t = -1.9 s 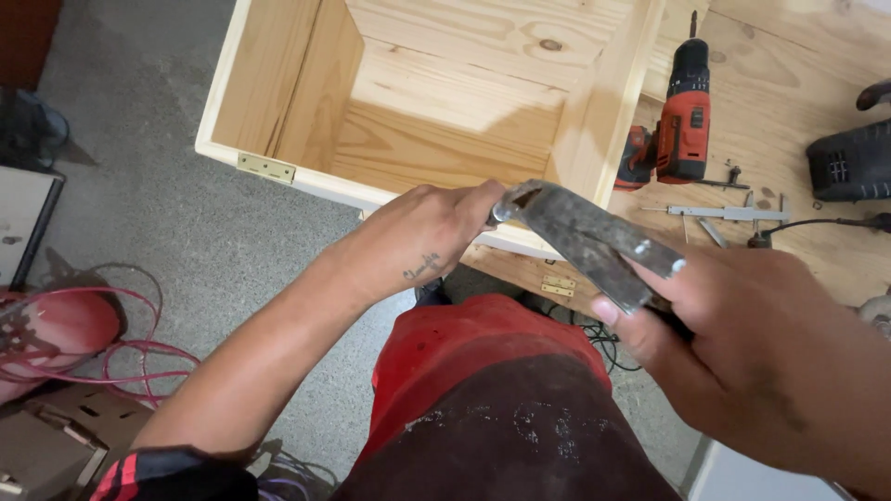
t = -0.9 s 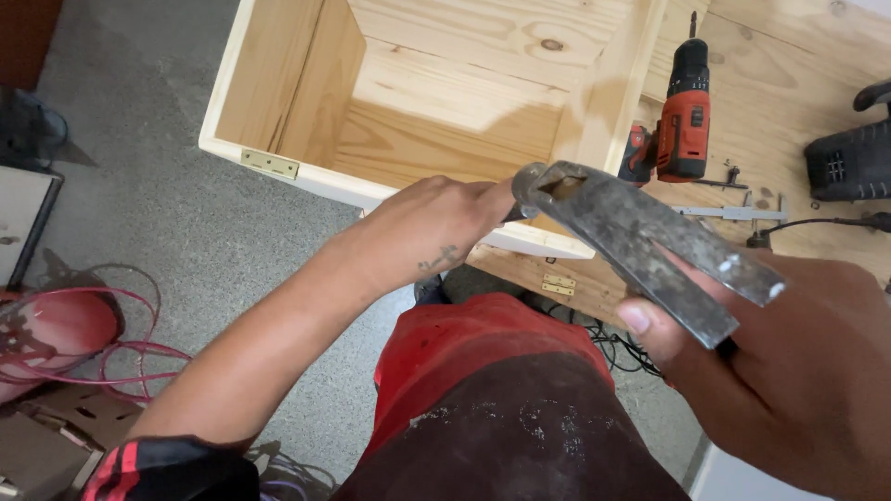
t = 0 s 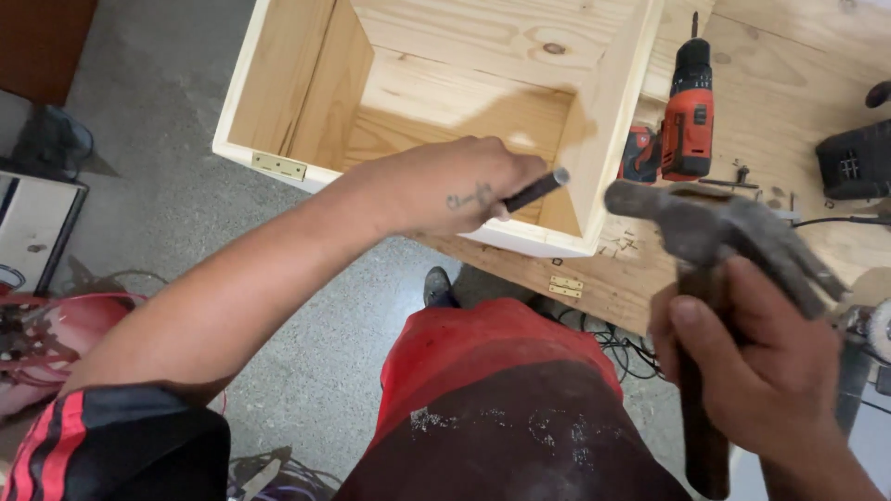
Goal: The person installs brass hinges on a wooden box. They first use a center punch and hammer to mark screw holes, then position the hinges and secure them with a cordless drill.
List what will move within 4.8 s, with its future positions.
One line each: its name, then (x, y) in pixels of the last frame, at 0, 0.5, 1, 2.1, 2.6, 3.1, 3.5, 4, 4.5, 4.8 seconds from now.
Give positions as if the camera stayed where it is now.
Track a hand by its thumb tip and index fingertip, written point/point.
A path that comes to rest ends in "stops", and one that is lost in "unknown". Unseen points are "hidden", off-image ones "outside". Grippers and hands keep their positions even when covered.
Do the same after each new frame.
claw hammer with wooden handle: (703, 285) (709, 277) (619, 281) (594, 270) (591, 315) (663, 317) (612, 343) (634, 366) (635, 373) (625, 402)
dark metal punch: (533, 192) (537, 170) (538, 249) (515, 218) (515, 210) (542, 232) (552, 233) stops
left hand: (492, 199)/(509, 209) (526, 184)/(517, 184) (533, 260)/(547, 243) (518, 224)/(521, 216) (527, 234)/(546, 223) (528, 233)/(552, 218) (537, 231)/(557, 217) (540, 230)/(557, 222) (537, 236)/(555, 228) (539, 229)/(555, 225)
right hand: (679, 298)/(685, 337) (664, 291)/(663, 275) (564, 287)/(576, 317) (547, 270)/(555, 257) (549, 308)/(593, 301) (649, 334)/(637, 276) (575, 333)/(557, 343) (577, 344)/(552, 352) (544, 295)/(560, 273) (574, 360)/(583, 362)

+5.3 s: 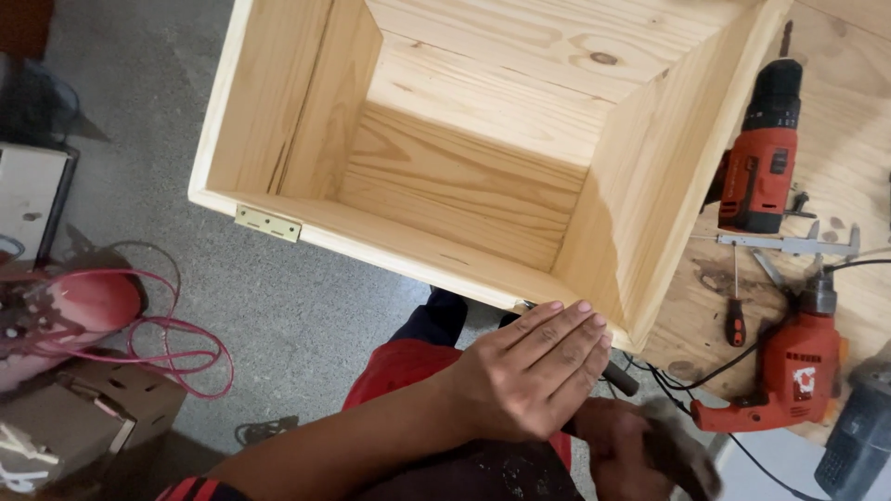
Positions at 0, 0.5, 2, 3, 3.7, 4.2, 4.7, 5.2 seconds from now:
claw hammer with wooden handle: (664, 448) (665, 433) (672, 431) (676, 466) (571, 472) (520, 481) (536, 488) (594, 458)
dark metal punch: (610, 372) (613, 365) (604, 365) (566, 407) (528, 324) (519, 328) (519, 361) (505, 315)
left hand: (594, 365)/(609, 342) (599, 350)/(609, 338) (589, 350)/(598, 336) (577, 398)/(575, 396) (543, 387)/(539, 393) (514, 389)/(510, 389) (530, 406)/(537, 396) (527, 341)/(508, 341)
right hand: (600, 421)/(600, 425) (612, 400)/(611, 442) (615, 394)/(627, 448) (623, 435)/(605, 450) (576, 408)/(582, 440) (501, 449)/(511, 467) (550, 436)/(568, 408) (566, 425)/(579, 450)

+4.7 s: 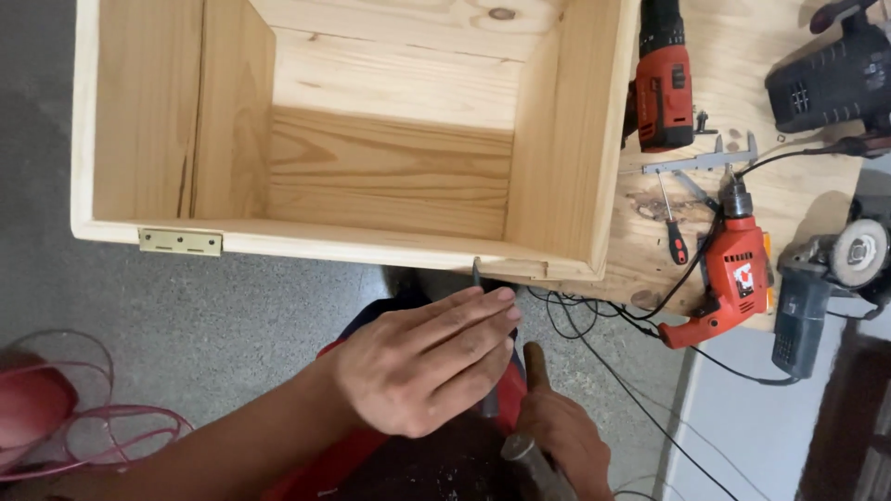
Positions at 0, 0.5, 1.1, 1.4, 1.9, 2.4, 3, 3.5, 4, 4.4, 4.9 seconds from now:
claw hammer with wooden handle: (536, 452) (581, 404) (649, 254) (663, 282) stops
dark metal punch: (482, 313) (459, 278) (501, 323) (533, 264) (575, 243) hidden hidden hidden hidden hidden hidden
brass hinge: hidden hidden (565, 271) (565, 271) (565, 290) (564, 333) (514, 270) (516, 262) (519, 261) (520, 262) (527, 255)
left hand: (503, 354)/(509, 345) (487, 297)/(469, 305) (503, 348)/(474, 353) (531, 296)/(520, 298) (575, 275)/(572, 272) (564, 360)/(555, 349) (498, 271)/(500, 281) (514, 299)/(521, 276) (514, 294)/(515, 285) (509, 278)/(509, 278) (510, 272)/(513, 277)
right hand: (536, 397)/(547, 365) (548, 380)/(567, 400) (652, 272)/(657, 268) (600, 285)/(593, 273) (617, 305)/(605, 303) (585, 348)/(590, 342) (537, 280)/(537, 291) (544, 284)/(539, 282) (546, 292)/(546, 271) (547, 265)/(543, 265) (557, 273)/(590, 264)

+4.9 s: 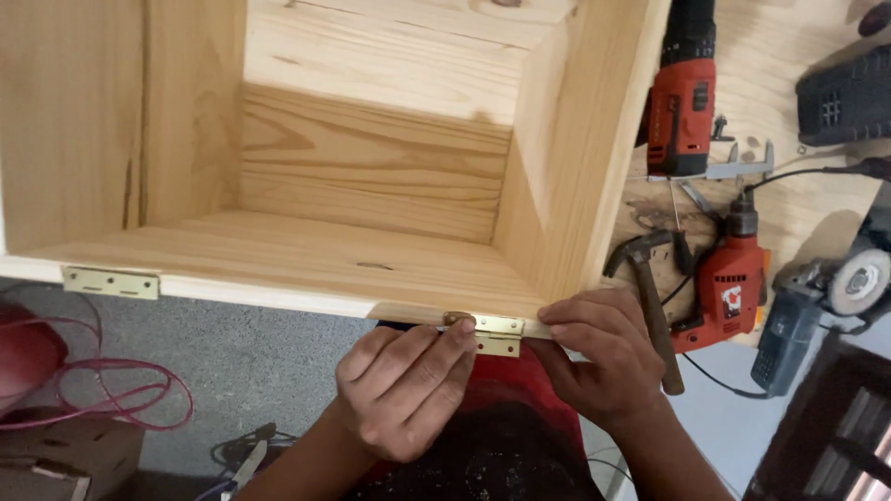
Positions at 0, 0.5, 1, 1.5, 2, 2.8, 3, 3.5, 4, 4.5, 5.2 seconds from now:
left hand: (468, 352)/(474, 350) (471, 359)/(474, 349) (470, 349)/(480, 340) (469, 354)/(479, 342) (474, 343)/(476, 338) (473, 336)/(478, 338) (472, 340)/(478, 338) (478, 330)/(476, 338) (474, 339)/(476, 341) (475, 337)/(475, 342) (470, 342)/(472, 336)
right hand: (526, 333)/(561, 334) (524, 332)/(547, 331) (529, 331)/(532, 335) (527, 330)/(521, 335) (528, 331)/(521, 330) (533, 334)/(522, 331) (533, 332)/(523, 330) (532, 330)/(524, 327) (542, 336)/(525, 333) stops

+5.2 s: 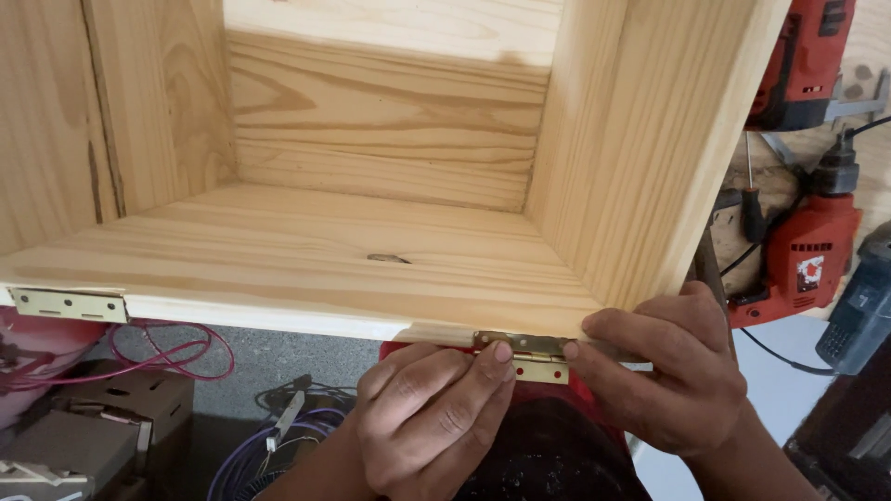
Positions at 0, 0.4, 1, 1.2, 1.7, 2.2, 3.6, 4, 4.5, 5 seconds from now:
brass hinge: (529, 356) (529, 355) (522, 348) (526, 355) (533, 358) (543, 363) (537, 357) (538, 350) (560, 359) (558, 373)
left hand: (503, 378)/(507, 370) (503, 380)/(507, 372) (469, 407)/(458, 394) (522, 422)/(509, 376) (509, 375)/(509, 367) (548, 401)/(518, 375) (506, 402)/(518, 367) (547, 402)/(533, 365) (604, 435)/(593, 389) (543, 409)/(576, 392)
right hand: (592, 362)/(573, 356) (584, 361)/(576, 360) (578, 351)/(576, 360) (580, 357)/(575, 362) (576, 349)/(578, 358) (580, 353)/(586, 356) (556, 380)/(543, 378) (548, 351)/(539, 380) (527, 366)/(519, 372) (531, 369)/(529, 368)

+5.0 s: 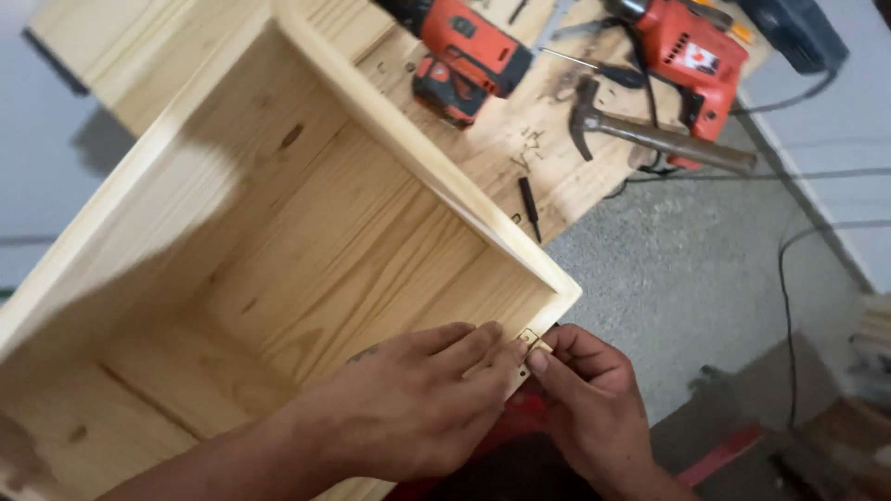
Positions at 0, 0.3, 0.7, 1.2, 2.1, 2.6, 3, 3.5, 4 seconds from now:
left hand: (495, 397)/(518, 365) (486, 392)/(499, 372) (484, 388)/(507, 363) (496, 390)/(503, 368) (497, 394)/(515, 357) (499, 395)/(509, 372) (511, 397)/(525, 354) (511, 413)/(523, 378) (477, 406)/(503, 353)
right hand: (532, 358)/(533, 358) (534, 358)/(528, 352) (535, 357)/(529, 349) (534, 359)/(530, 347) (533, 361)/(531, 350) (535, 360)/(531, 350) (532, 362)/(525, 350) (656, 227)/(651, 231) (736, 86)/(722, 87)

